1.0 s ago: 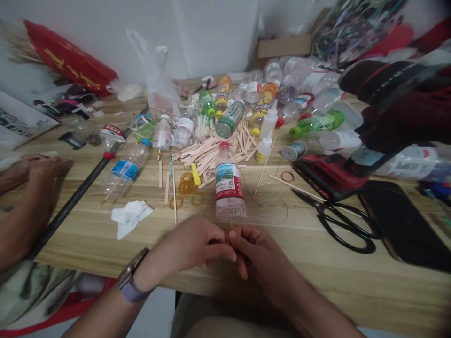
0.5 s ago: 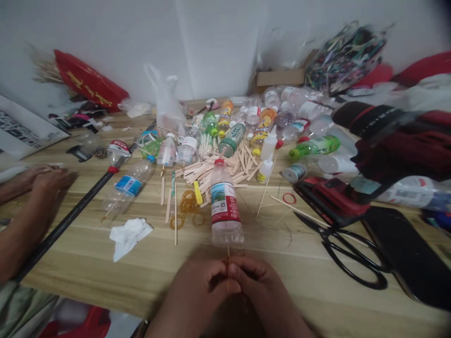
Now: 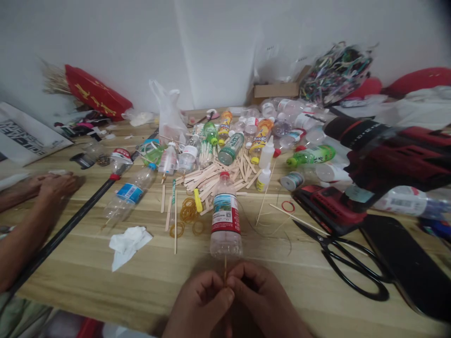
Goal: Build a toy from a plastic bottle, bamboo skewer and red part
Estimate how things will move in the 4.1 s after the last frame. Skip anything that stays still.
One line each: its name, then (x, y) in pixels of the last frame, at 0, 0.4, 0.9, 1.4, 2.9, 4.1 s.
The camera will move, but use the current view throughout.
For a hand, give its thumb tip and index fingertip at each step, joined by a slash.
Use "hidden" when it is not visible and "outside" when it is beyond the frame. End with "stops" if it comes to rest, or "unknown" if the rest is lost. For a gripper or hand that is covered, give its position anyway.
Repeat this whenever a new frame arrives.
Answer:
yellow rubber band: (226, 275) (221, 274) (227, 288) hidden (225, 294) hidden
left hand: (240, 288)/(222, 300) (226, 275)/(222, 296) (221, 280)/(214, 305) (224, 285)/(227, 309) (219, 303)/(219, 321) (223, 269)/(230, 274)
right hand: (222, 278)/(228, 291) (231, 259)/(234, 279) (222, 314)/(246, 324) (218, 276)/(222, 300) (220, 277)/(225, 302) (223, 265)/(221, 279)

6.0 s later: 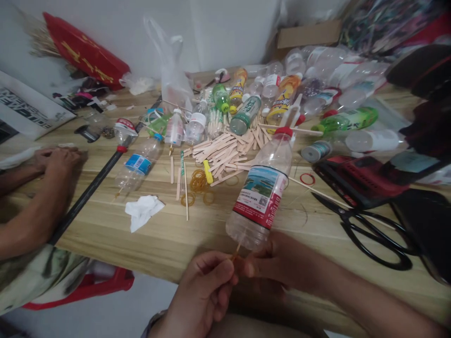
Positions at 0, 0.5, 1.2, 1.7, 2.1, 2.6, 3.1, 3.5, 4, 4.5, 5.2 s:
red-labelled plastic bottle toy with bamboo skewer: (261, 192) (235, 184) (264, 181) (250, 181) (234, 189) (240, 186) (252, 189) (251, 192) (243, 189) (246, 185) (243, 190)
yellow rubber band: (236, 258) (231, 252) (231, 254) (231, 256) (228, 250) (230, 250) (232, 250) hidden hidden hidden hidden
left hand: (235, 259)/(231, 270) (235, 257)/(234, 256) (217, 249)/(222, 251) (232, 284)/(227, 308) (223, 268)/(216, 293) (235, 254)/(231, 269) (236, 252)/(223, 269) (239, 257)/(229, 276) (242, 255)/(231, 274) (239, 256)/(234, 269) (235, 251)/(233, 263)
right hand: (233, 274)/(257, 294) (225, 259)/(222, 269) (227, 240)/(222, 250) (221, 247)/(229, 267) (217, 252)/(227, 273) (220, 242)/(227, 262) (228, 254)/(221, 255) (229, 247)/(235, 267) (234, 235)/(226, 248) (235, 239)/(222, 247) (227, 249)/(222, 273)

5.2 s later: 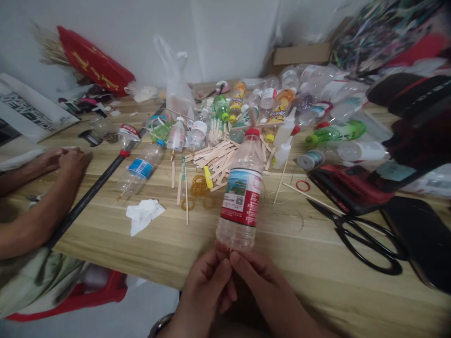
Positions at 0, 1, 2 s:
red-labelled plastic bottle toy with bamboo skewer: (242, 194) (224, 194) (225, 196)
left hand: (234, 253)/(232, 266) (213, 194)/(222, 196) (214, 178)/(236, 183)
right hand: (226, 250)/(221, 275) (226, 237)/(213, 214) (263, 199)/(257, 194)

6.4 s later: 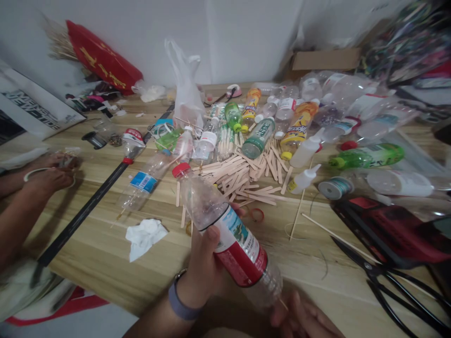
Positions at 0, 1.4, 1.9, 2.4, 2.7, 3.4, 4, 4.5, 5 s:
red-labelled plastic bottle toy with bamboo skewer: (231, 242) (231, 242) (240, 247) (241, 241) (245, 240) (245, 227) (257, 237) (254, 241) (258, 247)
red plastic pull ring: (256, 215) (256, 215) (256, 215) (256, 215) (256, 215) (256, 215) (298, 220) (316, 241) (315, 249)
left hand: (212, 224)/(227, 207) (214, 221)/(231, 204) (216, 223)/(246, 220) (229, 227)/(235, 222) (239, 239)/(261, 246) (255, 262)/(276, 262) (254, 256)/(260, 256) (239, 254)/(245, 254) (245, 264)/(252, 262)

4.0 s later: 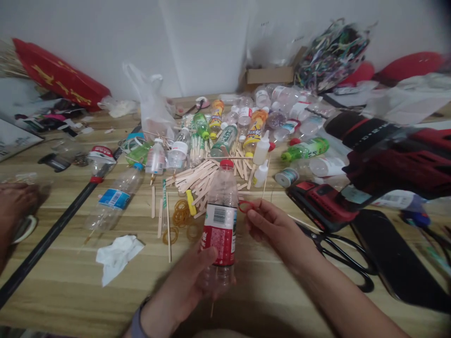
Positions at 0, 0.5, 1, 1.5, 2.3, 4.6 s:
red-labelled plastic bottle toy with bamboo skewer: (221, 228) (219, 233) (223, 238) (219, 230) (204, 241) (198, 252)
red plastic pull ring: (245, 207) (259, 220) (257, 227) (239, 221) (246, 224) hidden
left hand: (215, 245)/(226, 245) (205, 246)/(215, 247) (209, 254)/(221, 253) (218, 243)/(226, 248) (190, 256)/(201, 259) (202, 225)/(214, 217)
right hand: (245, 207)/(245, 213) (265, 219)/(265, 239) (251, 231)/(253, 248) (219, 237)/(237, 236) (252, 221)/(254, 241) unknown

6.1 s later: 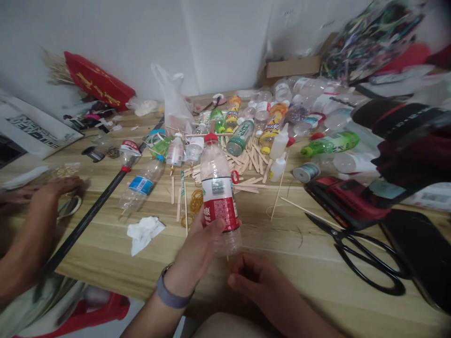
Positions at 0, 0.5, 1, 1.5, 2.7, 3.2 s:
red-labelled plastic bottle toy with bamboo skewer: (219, 197) (222, 200) (225, 215) (216, 223) hidden hidden
red plastic pull ring: (235, 177) (235, 177) (260, 212) (286, 217) (282, 237) (302, 200)
yellow rubber band: hidden hidden (211, 286) (188, 281) hidden hidden
left hand: (227, 216)/(225, 207) (227, 218)/(226, 211) (222, 232)/(227, 222) (210, 243)/(213, 230) unknown
right hand: (222, 277)/(238, 282) (228, 284)/(235, 291) (246, 220)/(251, 235) (281, 225)/(285, 244) (268, 246)/(280, 265) (284, 194)/(265, 225)

